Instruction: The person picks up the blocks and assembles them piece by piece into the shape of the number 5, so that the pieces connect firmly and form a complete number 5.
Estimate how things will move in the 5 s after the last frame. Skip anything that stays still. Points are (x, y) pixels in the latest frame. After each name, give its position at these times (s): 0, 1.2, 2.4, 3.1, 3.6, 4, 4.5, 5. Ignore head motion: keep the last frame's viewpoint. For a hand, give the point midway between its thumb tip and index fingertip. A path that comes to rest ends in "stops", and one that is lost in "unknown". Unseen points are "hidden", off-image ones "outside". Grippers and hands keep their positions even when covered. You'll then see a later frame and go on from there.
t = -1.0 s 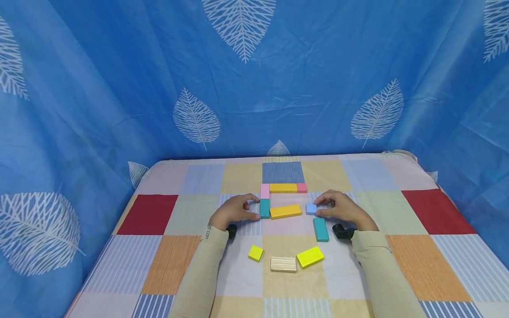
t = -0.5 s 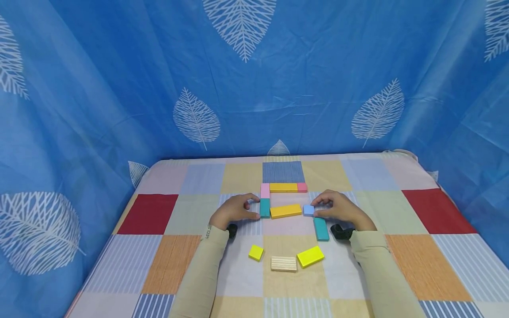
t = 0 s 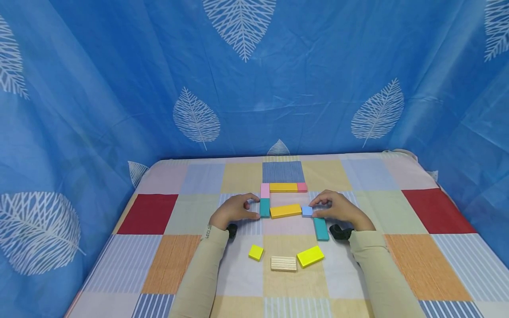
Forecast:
right hand: (313, 212) (317, 200) (329, 227) (328, 231) (325, 231) (324, 231) (320, 230) (318, 230)

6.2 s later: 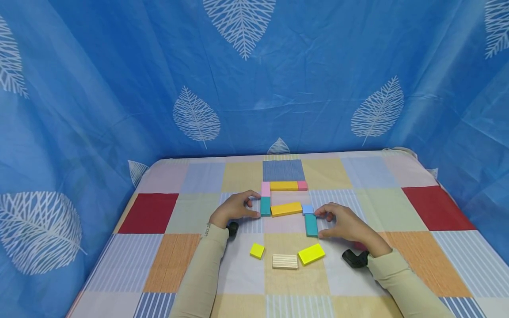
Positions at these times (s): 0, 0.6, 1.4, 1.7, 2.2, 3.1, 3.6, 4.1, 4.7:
long yellow block: (311, 254) (311, 254) (311, 254) (311, 254) (311, 254) (311, 254) (311, 252) (307, 247) (307, 245)
right hand: (318, 228) (317, 229) (317, 227) (317, 227) (319, 227) (317, 254) (315, 254) (312, 250) (311, 247)

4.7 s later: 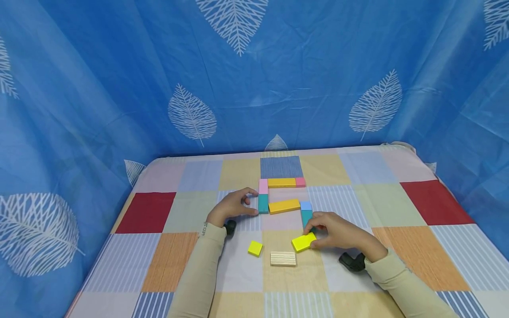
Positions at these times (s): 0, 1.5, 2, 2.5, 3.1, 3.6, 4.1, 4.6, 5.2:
striped natural wood block: (283, 259) (283, 259) (283, 259) (283, 259) (282, 258) (281, 254) (280, 248) stops
right hand: (309, 243) (305, 242) (298, 242) (289, 249) (289, 263) (288, 258) (285, 253) stops

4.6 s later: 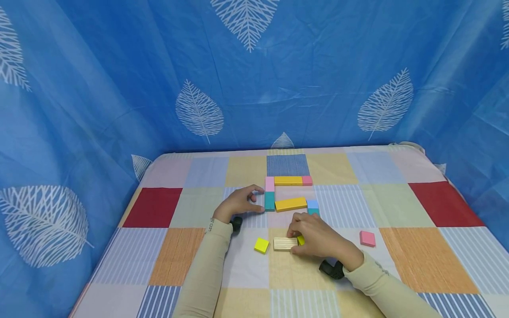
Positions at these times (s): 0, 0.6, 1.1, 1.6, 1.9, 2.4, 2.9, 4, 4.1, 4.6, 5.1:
left hand: (266, 202) (266, 202) (266, 203) (264, 202) (260, 206) (257, 222) (260, 241) (260, 245) stops
right hand: (291, 248) (292, 248) (295, 244) (314, 235) (330, 228) (357, 223) (368, 229) (366, 237) stops

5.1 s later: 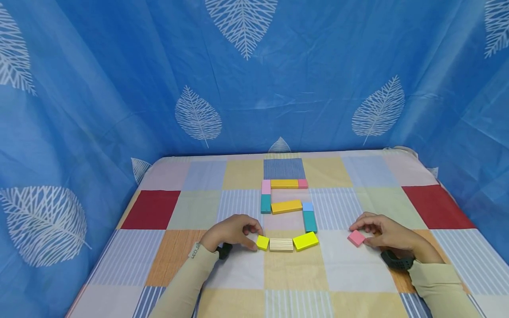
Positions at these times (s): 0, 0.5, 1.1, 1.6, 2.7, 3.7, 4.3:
small pink block: (356, 238) (352, 236) (342, 227) (329, 224) (311, 221) (291, 219) (280, 221)
right hand: (359, 238) (357, 237) (346, 230) (333, 225) (315, 222) (296, 222) (284, 223)

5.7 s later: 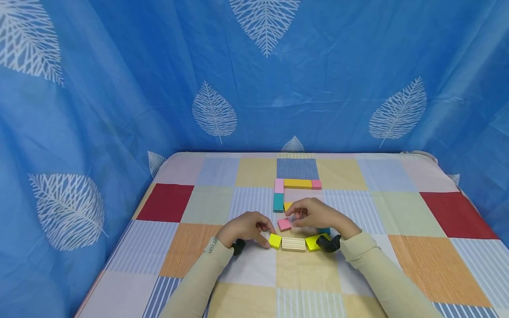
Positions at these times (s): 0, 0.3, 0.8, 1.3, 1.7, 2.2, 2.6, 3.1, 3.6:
small pink block: (285, 224) (285, 224) (285, 224) (285, 224) (285, 224) (285, 224) (284, 224) (281, 224) (270, 225)
left hand: (274, 242) (273, 243) (273, 243) (274, 243) (273, 243) (271, 231) (285, 224) (283, 226) (272, 226)
right hand: (292, 223) (299, 220) (320, 223) (326, 235) (327, 239) stops

